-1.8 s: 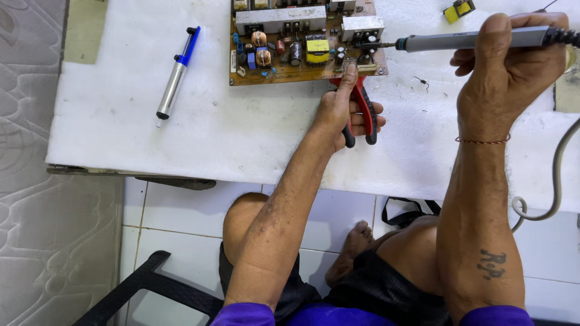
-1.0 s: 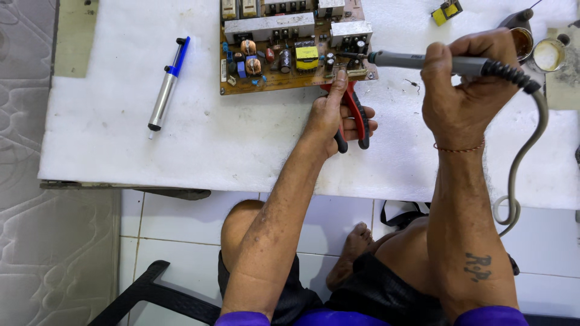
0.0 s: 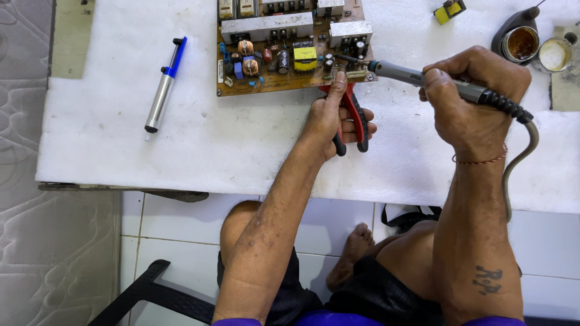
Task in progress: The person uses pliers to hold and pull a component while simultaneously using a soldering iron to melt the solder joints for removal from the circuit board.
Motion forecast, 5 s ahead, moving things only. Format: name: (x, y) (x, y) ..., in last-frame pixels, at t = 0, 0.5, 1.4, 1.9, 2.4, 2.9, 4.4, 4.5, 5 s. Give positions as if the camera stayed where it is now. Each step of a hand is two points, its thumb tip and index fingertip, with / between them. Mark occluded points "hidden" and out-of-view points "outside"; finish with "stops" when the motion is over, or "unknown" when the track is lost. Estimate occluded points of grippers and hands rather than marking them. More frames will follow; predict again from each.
grey soldering iron: (426, 81) (416, 99) (412, 100) (415, 98) (411, 99) (432, 63) (436, 64) (433, 66) (428, 72)
right hand: (433, 74)/(431, 77) (416, 94)/(411, 90) (405, 95)/(403, 91) (413, 94)/(410, 92) (411, 95)/(403, 92) (427, 53)/(418, 55) (411, 45)/(406, 57) (410, 49)/(404, 58) (411, 55)/(404, 68)

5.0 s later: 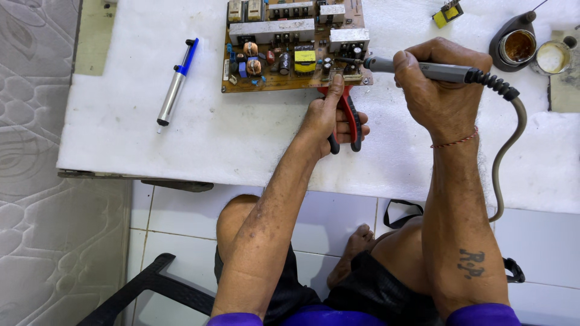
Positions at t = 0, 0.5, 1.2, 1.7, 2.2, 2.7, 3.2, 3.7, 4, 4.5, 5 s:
grey soldering iron: (420, 70) (425, 68) (410, 88) (398, 99) (392, 107) (398, 98) (405, 95) (397, 104) (391, 105) (401, 99) (411, 93)
right hand: (404, 54)/(398, 66) (409, 51)/(404, 63) (385, 74)/(391, 79) (381, 78)/(383, 89) (374, 87)/(376, 96) (383, 80)/(386, 89) (390, 76)/(394, 86) (379, 83)/(382, 95) (373, 85)/(376, 97) (386, 82)/(390, 93) (395, 74)/(397, 86)

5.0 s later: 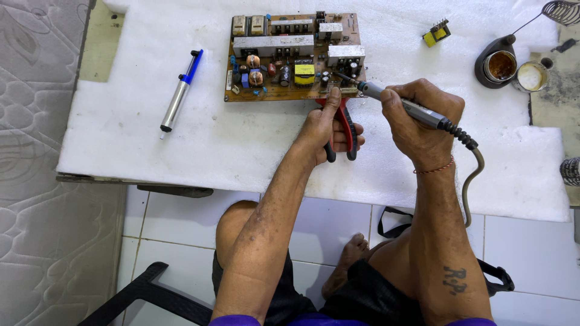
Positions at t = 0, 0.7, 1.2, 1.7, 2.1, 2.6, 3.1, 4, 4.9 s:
grey soldering iron: (403, 105) (416, 90) (417, 91) (411, 96) (407, 101) (417, 87) (422, 78) (383, 119) (407, 98)
right hand: (388, 88)/(390, 98) (400, 74)/(403, 86) (404, 76)/(405, 90) (398, 83)/(399, 90) (393, 85)/(397, 97) (401, 72)/(404, 82) (403, 66)/(407, 74) (366, 103)/(370, 110) (398, 85)/(399, 96)

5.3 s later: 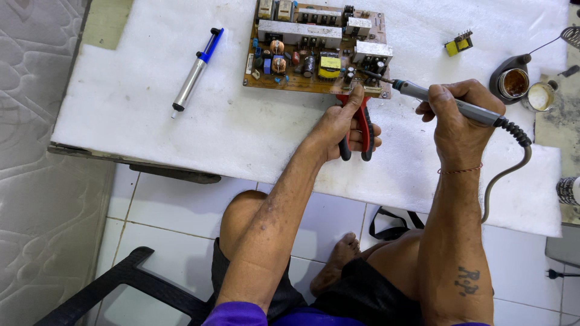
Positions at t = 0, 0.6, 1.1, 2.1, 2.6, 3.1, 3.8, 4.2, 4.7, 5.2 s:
grey soldering iron: (441, 101) (440, 102) (442, 100) (441, 101) (441, 100) (438, 102) (428, 111) stops
right hand: (435, 86)/(433, 98) (432, 87)/(431, 99) (432, 87)/(431, 98) (432, 87)/(431, 99) (432, 87)/(430, 97) (430, 88)/(428, 98) (418, 95)/(419, 107) stops

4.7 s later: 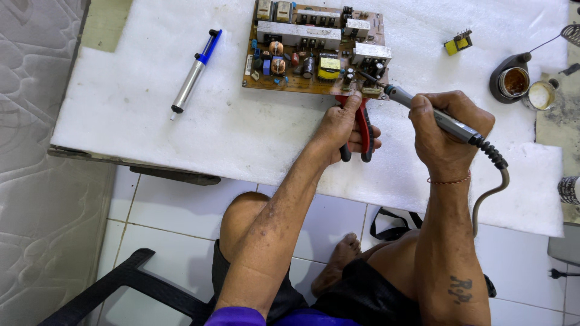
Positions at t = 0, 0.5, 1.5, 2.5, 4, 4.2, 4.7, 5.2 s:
grey soldering iron: (429, 111) (428, 111) (411, 126) (405, 129) (423, 116) (429, 113) (428, 115) (421, 114)
right hand: (421, 98)/(422, 108) (418, 97)/(419, 107) (403, 110)/(404, 115) (393, 110)/(397, 116) (415, 99)/(418, 108) (421, 98)/(421, 106) (420, 100)/(419, 107) (410, 94)/(411, 105)

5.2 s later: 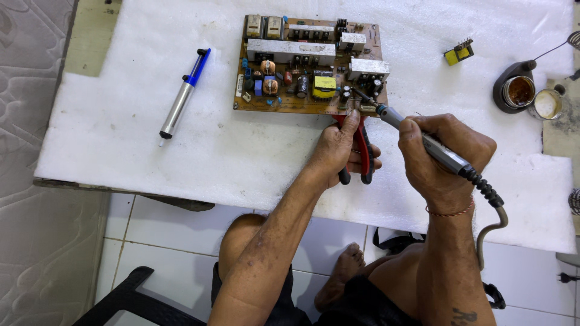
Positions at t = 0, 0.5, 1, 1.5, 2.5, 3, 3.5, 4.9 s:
grey soldering iron: (422, 139) (427, 139) (427, 138) (438, 129) (456, 82) (453, 86) (453, 88) (455, 95)
right hand: (410, 119)/(411, 129) (418, 123)/(418, 131) (417, 122)/(419, 132) (427, 114)/(428, 123) (437, 72)/(444, 79) (439, 69)/(447, 84) (442, 75)/(453, 89) (441, 81)/(452, 95)

